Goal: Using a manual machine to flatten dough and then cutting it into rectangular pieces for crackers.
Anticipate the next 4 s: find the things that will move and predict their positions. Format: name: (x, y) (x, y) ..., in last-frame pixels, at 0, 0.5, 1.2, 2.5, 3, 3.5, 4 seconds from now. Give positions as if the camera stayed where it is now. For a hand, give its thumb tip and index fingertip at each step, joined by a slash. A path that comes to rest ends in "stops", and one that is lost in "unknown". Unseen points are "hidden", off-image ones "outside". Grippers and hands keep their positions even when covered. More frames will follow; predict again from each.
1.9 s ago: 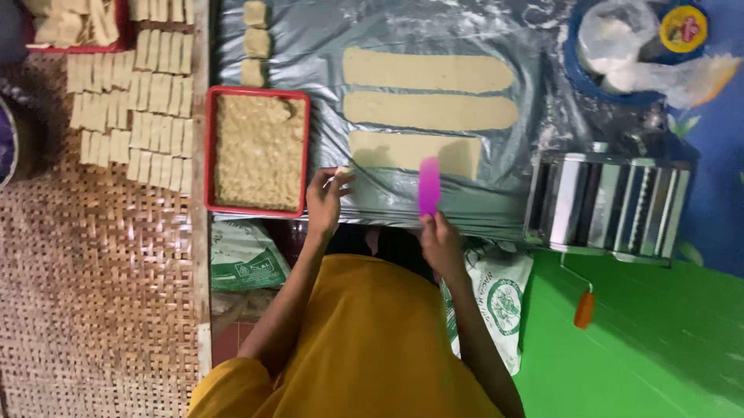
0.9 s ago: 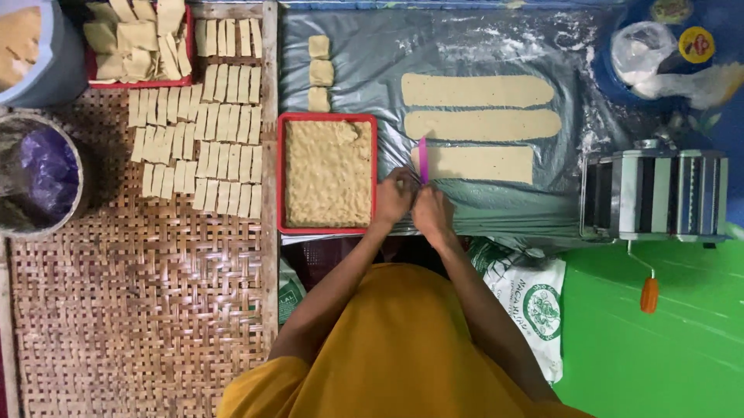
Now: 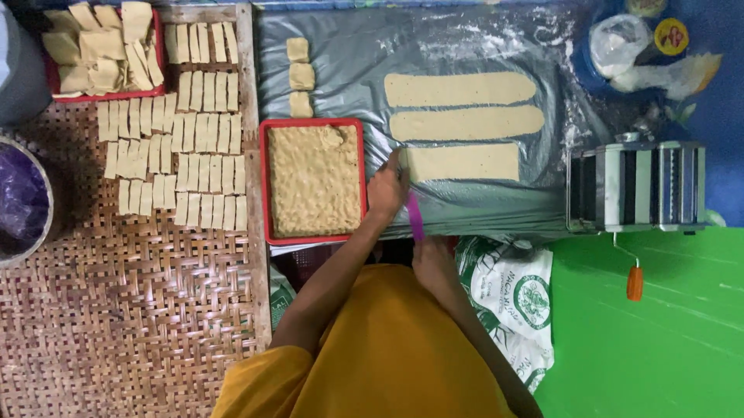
pink plastic knife: (416, 224) (423, 231) (392, 192) stops
left hand: (407, 171)/(397, 148) (403, 169)/(399, 164) (374, 194)/(385, 185) (332, 169)/(327, 144) (342, 145)/(325, 121) (334, 143)/(327, 121) (337, 144)/(334, 127)
right hand: (417, 247)/(423, 243) (426, 246)/(426, 249) (399, 213)/(407, 193) (395, 214)/(399, 192) stops

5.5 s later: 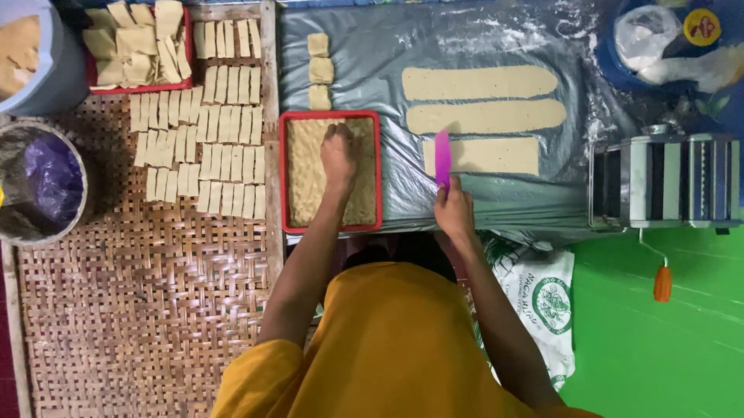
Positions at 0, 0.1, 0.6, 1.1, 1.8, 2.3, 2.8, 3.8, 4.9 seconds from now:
pink plastic knife: (443, 170) (440, 168) (442, 166) (440, 165) (441, 174) (445, 198) (442, 173) (448, 166) (448, 187)
left hand: (358, 138)/(349, 136) (357, 140)/(350, 131) (422, 175)/(425, 157) (435, 177)/(433, 150) (435, 173)/(432, 148) (432, 172)/(427, 147) (431, 174)/(427, 147) (443, 177)/(438, 145) (442, 177)/(436, 146)
right hand: (442, 185)/(447, 180) (440, 184)/(445, 178) (441, 184)/(448, 176) (432, 181)/(445, 184) (436, 196)/(443, 195) (444, 222)/(451, 220) (436, 198)/(443, 197) (446, 184)/(452, 184) (442, 212)/(450, 211)

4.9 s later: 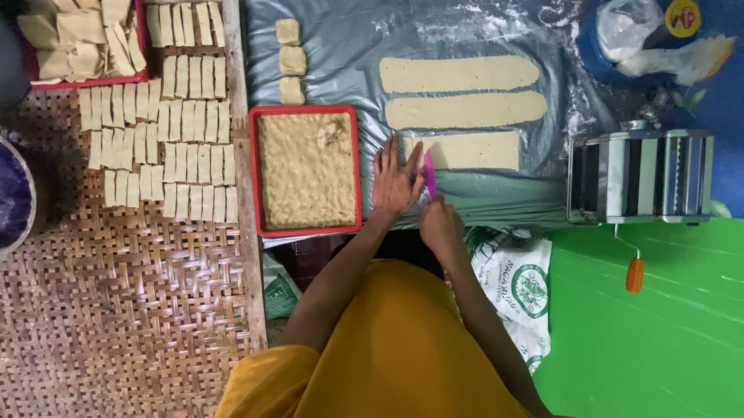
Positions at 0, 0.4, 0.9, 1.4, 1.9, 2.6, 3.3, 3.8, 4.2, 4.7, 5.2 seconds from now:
pink plastic knife: (431, 182) (434, 196) (432, 159) (436, 161) (436, 160) (433, 156) (440, 198) (453, 161) (449, 156) stops
left hand: (424, 173)/(418, 141) (421, 176)/(418, 141) (419, 175)/(420, 144) (432, 183)/(426, 145) (433, 183)/(426, 145) (431, 178)/(426, 145) (432, 180)/(427, 145) (450, 173)/(440, 141) (452, 171)/(445, 139) (451, 171)/(444, 139) (441, 168)/(439, 139)
right hand: (425, 208)/(433, 207) (430, 218)/(437, 220) (431, 178)/(436, 180) (435, 179)/(441, 183) (431, 177)/(437, 181) (428, 178)/(434, 180) (437, 220)/(437, 227) (451, 176)/(453, 181) (442, 174)/(446, 181) (443, 174)/(448, 177) (436, 171)/(440, 179)

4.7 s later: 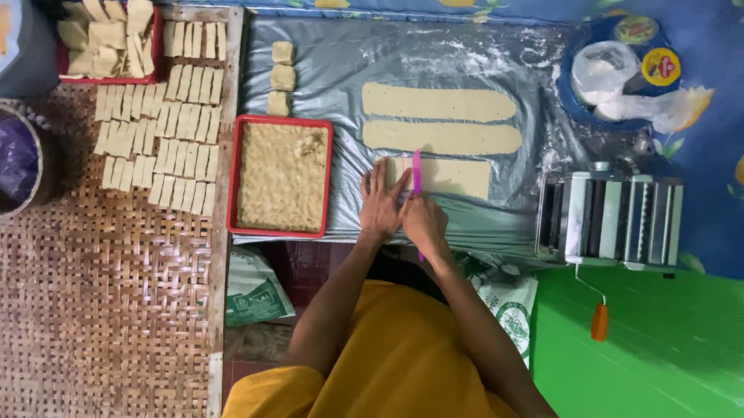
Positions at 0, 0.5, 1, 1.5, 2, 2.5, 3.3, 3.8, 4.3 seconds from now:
pink plastic knife: (417, 183) (414, 182) (414, 182) (414, 181) (414, 185) (415, 214) (431, 197) (424, 186) (423, 183)
right hand: (409, 199)/(417, 203) (400, 196)/(407, 205) (400, 198)/(409, 202) (400, 196)/(407, 203) (401, 198)/(410, 209) (408, 231)/(413, 237) (428, 212)/(431, 217) (421, 200)/(426, 206) (416, 202)/(423, 206)

